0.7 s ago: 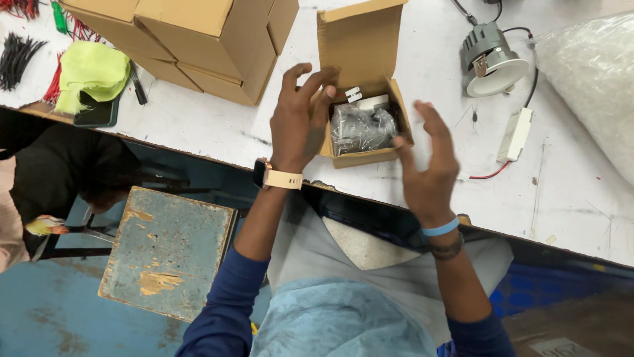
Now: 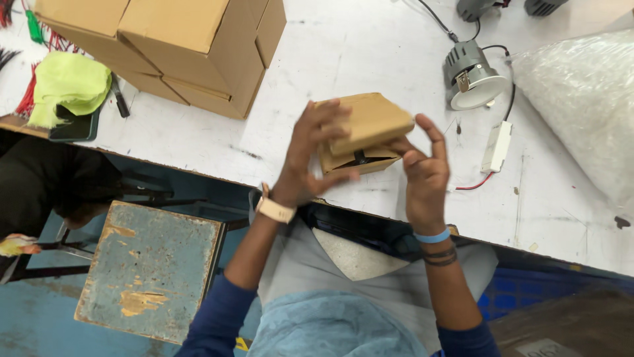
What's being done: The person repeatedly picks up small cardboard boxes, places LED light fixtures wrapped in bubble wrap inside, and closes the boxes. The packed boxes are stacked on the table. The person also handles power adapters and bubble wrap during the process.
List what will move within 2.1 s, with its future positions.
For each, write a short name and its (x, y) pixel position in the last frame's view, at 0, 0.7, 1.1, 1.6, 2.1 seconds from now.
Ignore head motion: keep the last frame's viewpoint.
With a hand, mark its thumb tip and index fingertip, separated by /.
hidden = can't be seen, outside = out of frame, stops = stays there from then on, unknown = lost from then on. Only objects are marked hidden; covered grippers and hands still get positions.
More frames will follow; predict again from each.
small cardboard box: (361, 134) (355, 137) (353, 146) (357, 146) (353, 151)
left hand: (357, 170)/(342, 127) (347, 178)/(348, 165) (344, 183)/(344, 174) (335, 177)/(315, 161) (333, 170)/(340, 150)
right hand: (405, 156)/(406, 126) (391, 161)/(396, 148) (388, 173)/(391, 161) (386, 178)/(392, 163) (380, 172)/(410, 143)

